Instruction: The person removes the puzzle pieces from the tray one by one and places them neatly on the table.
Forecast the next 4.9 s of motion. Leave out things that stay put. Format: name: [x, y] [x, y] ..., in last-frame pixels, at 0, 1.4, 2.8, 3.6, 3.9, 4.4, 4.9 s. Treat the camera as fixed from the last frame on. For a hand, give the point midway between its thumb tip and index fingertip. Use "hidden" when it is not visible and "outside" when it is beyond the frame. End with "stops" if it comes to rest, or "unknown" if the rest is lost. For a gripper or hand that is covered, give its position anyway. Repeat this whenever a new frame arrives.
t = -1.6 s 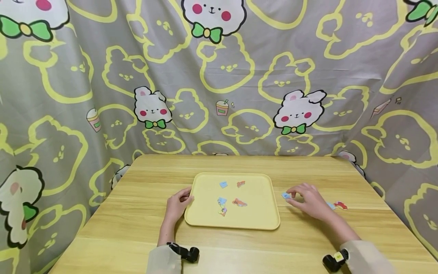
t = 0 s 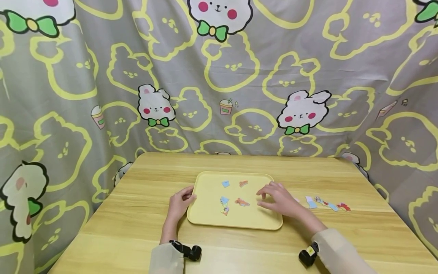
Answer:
right hand: [258, 201] [243, 205] [240, 206] [240, 206] [241, 206] [240, 206] [242, 202]

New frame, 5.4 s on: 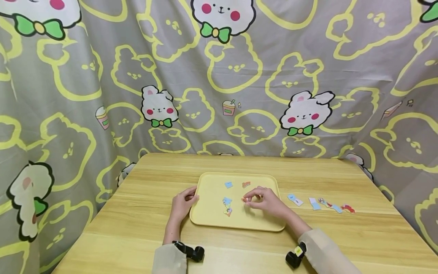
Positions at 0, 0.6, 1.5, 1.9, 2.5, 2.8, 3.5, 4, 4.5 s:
long orange puzzle piece with blue edge: [245, 199] [248, 200] [255, 201] [258, 202] [265, 203] [269, 204] [281, 206] [291, 208] [299, 210]
right hand: [245, 203] [248, 203] [256, 204] [258, 205] [264, 205] [269, 206] [281, 208] [291, 211] [297, 212]

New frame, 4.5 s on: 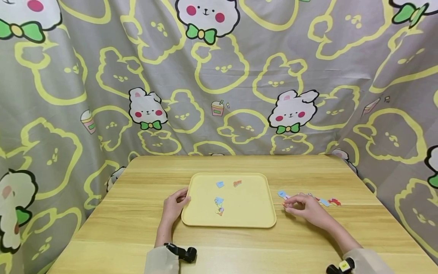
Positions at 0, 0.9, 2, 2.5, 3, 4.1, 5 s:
right hand: [286, 208] [286, 213] [287, 213] [286, 209] [277, 201] [259, 194] [250, 190]

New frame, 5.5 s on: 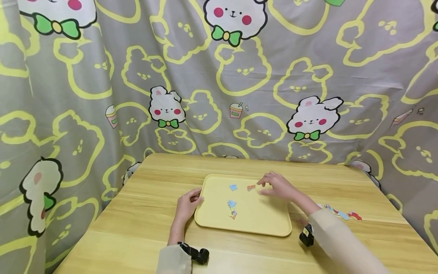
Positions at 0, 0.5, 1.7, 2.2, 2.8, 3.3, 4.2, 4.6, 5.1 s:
right hand: [260, 190] [254, 189] [250, 193] stops

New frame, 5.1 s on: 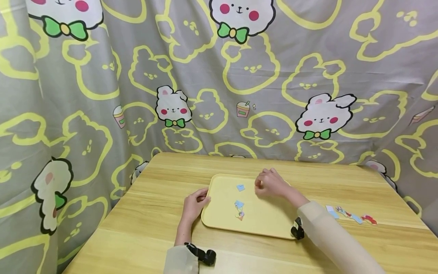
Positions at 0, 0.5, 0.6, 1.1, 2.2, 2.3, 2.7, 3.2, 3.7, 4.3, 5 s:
small orange-brown puzzle piece: [259, 184] [256, 183] [255, 183] [256, 186] [263, 191] [264, 191] [270, 194] [277, 196] [286, 200] [301, 206] [318, 213]
right hand: [258, 190] [254, 187] [254, 186] [255, 187] [261, 193] [262, 193] [269, 196] [276, 199] [286, 202] [300, 208] [318, 215]

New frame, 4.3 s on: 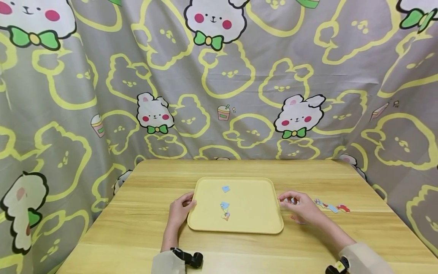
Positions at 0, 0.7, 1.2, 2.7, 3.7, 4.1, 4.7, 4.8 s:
small orange-brown puzzle piece: [281, 201] [297, 206] [306, 209] [315, 216] [315, 221] [315, 221] [315, 221] hidden
right hand: [281, 203] [297, 208] [306, 210] [315, 220] [315, 225] [314, 225] [310, 222] [308, 221]

